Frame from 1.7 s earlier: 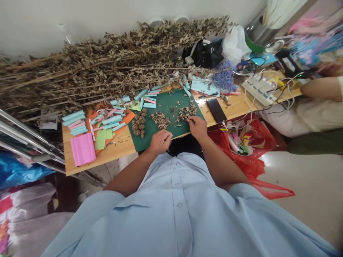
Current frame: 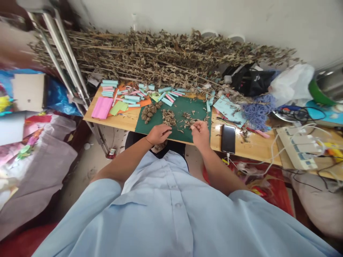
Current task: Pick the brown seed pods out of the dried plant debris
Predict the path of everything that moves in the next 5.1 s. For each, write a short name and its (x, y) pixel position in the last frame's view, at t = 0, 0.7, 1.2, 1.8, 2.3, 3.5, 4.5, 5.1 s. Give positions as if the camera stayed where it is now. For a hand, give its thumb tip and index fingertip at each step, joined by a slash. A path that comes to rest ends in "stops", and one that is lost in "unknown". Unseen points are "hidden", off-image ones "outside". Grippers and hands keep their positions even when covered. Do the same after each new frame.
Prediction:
left hand: (172, 133)/(173, 130) (168, 123)/(169, 124) (167, 123)/(168, 125) (165, 120)/(165, 122) stops

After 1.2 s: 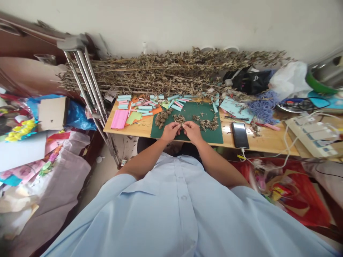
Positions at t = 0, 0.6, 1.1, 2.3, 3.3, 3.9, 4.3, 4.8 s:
right hand: (183, 125)/(183, 127) (184, 121)/(185, 123) (182, 121)/(181, 119) (180, 119)/(181, 121) (179, 119)/(180, 123) (183, 117)/(184, 120) (181, 119)/(182, 119) (177, 119)/(180, 121)

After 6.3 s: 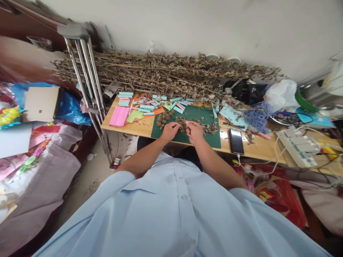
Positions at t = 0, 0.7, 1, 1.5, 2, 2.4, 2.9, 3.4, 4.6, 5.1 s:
dried plant sprig: hidden hidden hidden hidden hidden (205, 127) (193, 129) (185, 129) stops
left hand: (180, 125)/(180, 129) (177, 121)/(177, 122) (174, 123)/(175, 125) (177, 125)/(178, 124) (180, 128)/(181, 130) (181, 128)/(182, 131) (185, 132)/(186, 127) (184, 131)/(185, 129) (182, 127)/(184, 124) (182, 127)/(184, 125)
right hand: (185, 121)/(188, 124) (184, 146)/(182, 147) (183, 149)/(182, 150) (186, 146)/(184, 147) (215, 128)/(217, 126) (208, 127)/(207, 127) (197, 127)/(197, 127) (187, 129)/(187, 129) (189, 126)/(189, 126) (190, 126)/(189, 126)

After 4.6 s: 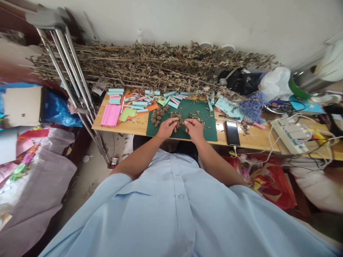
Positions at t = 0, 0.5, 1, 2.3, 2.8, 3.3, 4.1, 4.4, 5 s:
left hand: (177, 123)/(179, 120) (177, 123)/(179, 121) (178, 124)/(178, 123) (177, 122)/(179, 121) (179, 125)/(179, 125) (178, 125)/(179, 127) (177, 124)/(179, 122) stops
right hand: (185, 121)/(185, 121) (185, 121)/(184, 121) (183, 123)/(184, 122) (184, 122)/(185, 119) (180, 125)/(180, 120) (183, 124)/(183, 120) (180, 128)/(179, 125) (179, 124)/(178, 125) (182, 121)/(182, 124)

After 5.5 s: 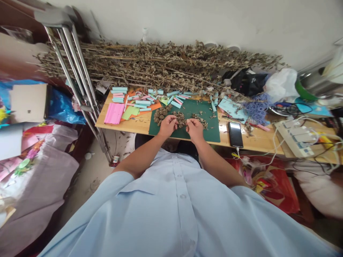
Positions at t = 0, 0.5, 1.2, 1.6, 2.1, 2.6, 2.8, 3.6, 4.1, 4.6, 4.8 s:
left hand: (177, 119)/(177, 118) (181, 123)/(181, 124) (180, 123)/(180, 125) (180, 123)/(181, 126) (180, 122)/(179, 126) (180, 122)/(180, 126) (180, 123)/(180, 126) (178, 119)/(178, 123) (180, 122)/(181, 125) stops
right hand: (187, 119)/(187, 123) (184, 120)/(183, 122) (185, 120)/(185, 118) (182, 121)/(183, 116) (185, 119)/(186, 115) (182, 121)/(184, 116) (182, 121)/(184, 115) (182, 121)/(185, 116) (181, 124)/(183, 116) stops

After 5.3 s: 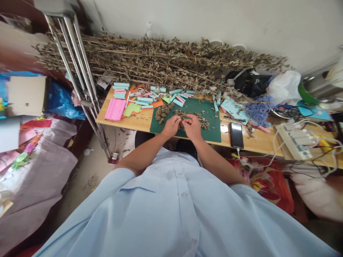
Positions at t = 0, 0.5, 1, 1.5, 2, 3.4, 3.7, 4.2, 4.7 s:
dried plant sprig: hidden hidden hidden hidden hidden (206, 116) (194, 120) (184, 123) (184, 123)
right hand: (182, 122)/(186, 116) (183, 122)/(186, 117) (186, 117)/(190, 112) (185, 118)/(187, 115) (182, 126)/(182, 120) (209, 116)/(210, 113) (197, 117)/(198, 114) (185, 121)/(185, 120) (187, 121)/(187, 120)

